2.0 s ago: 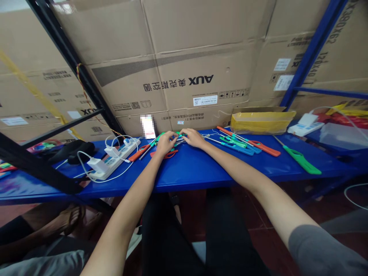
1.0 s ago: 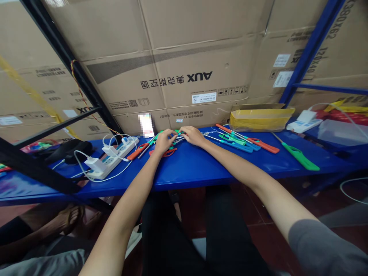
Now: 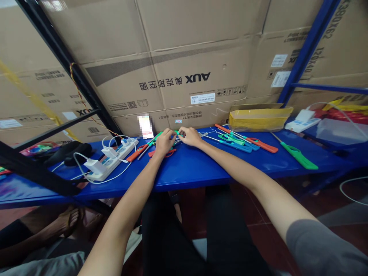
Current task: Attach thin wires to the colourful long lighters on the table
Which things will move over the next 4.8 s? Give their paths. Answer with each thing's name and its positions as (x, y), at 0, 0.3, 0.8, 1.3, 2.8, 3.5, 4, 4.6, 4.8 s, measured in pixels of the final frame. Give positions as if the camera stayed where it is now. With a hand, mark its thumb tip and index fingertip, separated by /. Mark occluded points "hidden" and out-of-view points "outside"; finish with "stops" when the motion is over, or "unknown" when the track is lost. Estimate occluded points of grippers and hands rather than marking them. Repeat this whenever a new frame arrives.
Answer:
right hand: (179, 136)/(178, 135) (179, 136)/(178, 135) (179, 136)/(178, 135) (180, 136)/(178, 134) (187, 134)/(184, 133) (188, 132)/(186, 131) (189, 131)/(186, 130) stops

